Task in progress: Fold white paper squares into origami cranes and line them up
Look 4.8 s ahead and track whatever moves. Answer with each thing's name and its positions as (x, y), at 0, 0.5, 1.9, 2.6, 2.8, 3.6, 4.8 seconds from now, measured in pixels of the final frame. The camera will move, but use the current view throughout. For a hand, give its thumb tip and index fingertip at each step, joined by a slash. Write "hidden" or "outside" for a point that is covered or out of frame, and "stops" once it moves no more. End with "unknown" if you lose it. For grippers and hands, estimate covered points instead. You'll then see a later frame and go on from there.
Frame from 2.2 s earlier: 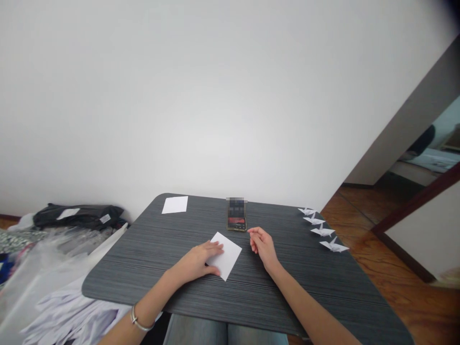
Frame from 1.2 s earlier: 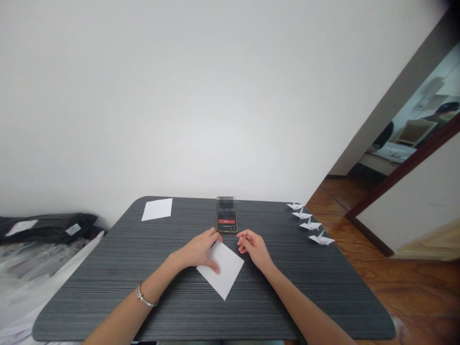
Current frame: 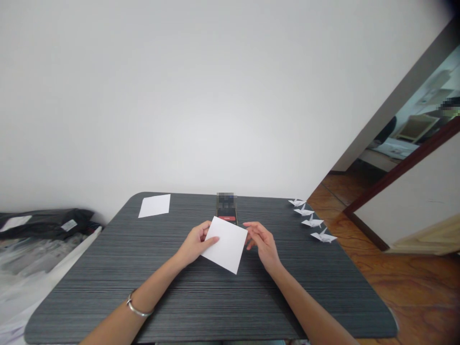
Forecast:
white paper square: (225, 244) (226, 255) (232, 226) (222, 241) (222, 241) (221, 243) (221, 247)
left hand: (221, 238)/(220, 231) (222, 245)/(226, 238) (220, 237)/(218, 241) (220, 234)/(214, 242) (220, 234)/(214, 241) (219, 235)/(219, 230) (223, 243)/(223, 234)
right hand: (249, 231)/(244, 226) (238, 252)/(236, 252) (249, 235)/(244, 239) (237, 242)/(238, 247) (237, 241)/(238, 247) (241, 235)/(240, 235) (241, 236)/(239, 236)

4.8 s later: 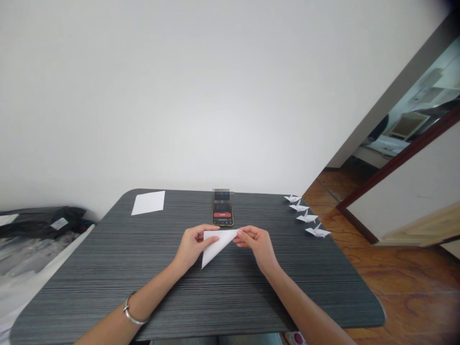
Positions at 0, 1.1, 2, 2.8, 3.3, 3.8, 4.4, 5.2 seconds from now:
white paper square: (216, 243) (217, 245) (217, 246) (216, 246) (216, 247) (215, 248) (219, 243) (234, 245)
left hand: (219, 239)/(219, 230) (221, 242)/(221, 227) (220, 242)/(220, 234) (219, 242)/(219, 234) (220, 242)/(221, 234) (220, 243)/(221, 230) (219, 236)/(221, 231) (217, 240)/(221, 241)
right hand: (238, 232)/(235, 232) (237, 232)/(238, 235) (237, 233)/(237, 236) (243, 228)/(239, 234) (237, 230)/(234, 238) (233, 236)/(233, 241) (218, 252)/(215, 248) (232, 237)/(228, 247)

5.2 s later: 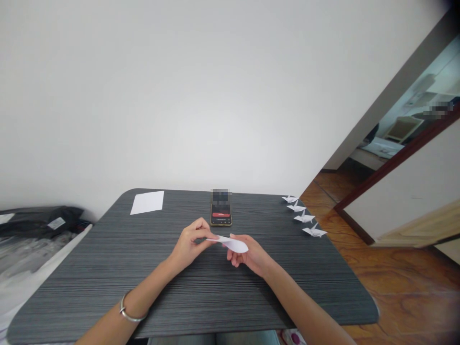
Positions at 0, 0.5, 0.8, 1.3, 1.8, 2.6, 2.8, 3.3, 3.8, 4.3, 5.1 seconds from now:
white paper square: (231, 243) (220, 243) (220, 242) (219, 242) (219, 242) (223, 238) (222, 238) stops
left hand: (215, 238)/(219, 240) (217, 242)/(209, 248) unknown
right hand: (230, 236)/(226, 246) (234, 236)/(232, 236) (234, 233)/(233, 235) (234, 233)/(232, 235) (233, 233)/(234, 236) (237, 230)/(239, 234) (237, 230)/(239, 233) (239, 229)/(237, 232) (241, 228)/(237, 232) (243, 228)/(238, 230) (248, 225)/(242, 228)

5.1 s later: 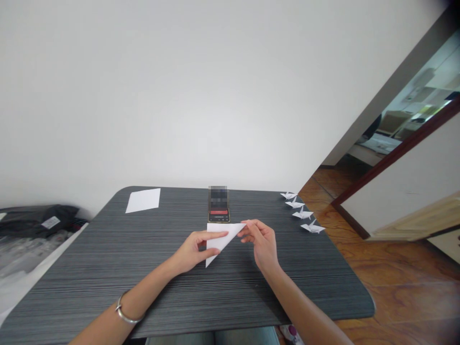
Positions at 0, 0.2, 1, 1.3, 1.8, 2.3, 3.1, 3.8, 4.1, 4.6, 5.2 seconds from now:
white paper square: (219, 238) (219, 238) (221, 237) (219, 240) (218, 239) (219, 240) (226, 236) (228, 228) (230, 226) (232, 226) (234, 226)
right hand: (248, 221)/(242, 224) (251, 220)/(243, 224) (241, 224)/(240, 230) (239, 226)/(238, 231) (236, 228)/(236, 235) (236, 228)/(237, 237) (241, 224)/(242, 234) (234, 229)/(234, 233) (236, 227)/(236, 230) (229, 234)/(229, 238) (226, 235)/(226, 241)

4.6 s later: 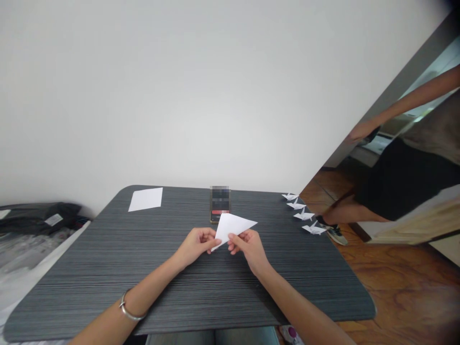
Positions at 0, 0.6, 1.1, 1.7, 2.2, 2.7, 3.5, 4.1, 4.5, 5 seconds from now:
white paper square: (231, 227) (233, 228) (229, 226) (226, 227) (229, 226) (228, 227) (220, 226) (221, 226) (223, 225) (225, 225)
left hand: (223, 242)/(221, 241) (224, 243)/(217, 251) (221, 241)/(214, 248) (220, 241)/(213, 247) (223, 240)/(216, 247) (225, 242)/(223, 247) (219, 241)/(215, 246) (220, 240)/(215, 245) (221, 239)/(216, 246) (222, 239)/(219, 244)
right hand: (227, 234)/(228, 239) (225, 236)/(225, 242) (237, 227)/(237, 231) (237, 226)/(238, 231) (230, 231)/(229, 239) (223, 236)/(223, 245) (242, 222)/(241, 228) (239, 225)/(239, 231) (233, 228)/(233, 234) (227, 232)/(227, 239)

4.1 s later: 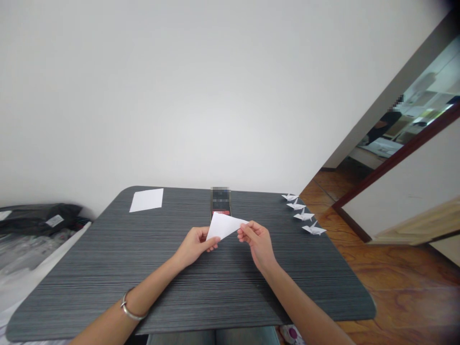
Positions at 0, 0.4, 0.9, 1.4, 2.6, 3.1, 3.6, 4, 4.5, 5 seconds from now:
right hand: (241, 225)/(241, 231) (235, 228)/(235, 234) (230, 232)/(229, 238) (226, 235)/(227, 242) (246, 221)/(246, 227) (236, 228)/(237, 233) (227, 234)/(228, 240) (224, 236)/(224, 245) (224, 236)/(225, 244) (239, 226)/(240, 234)

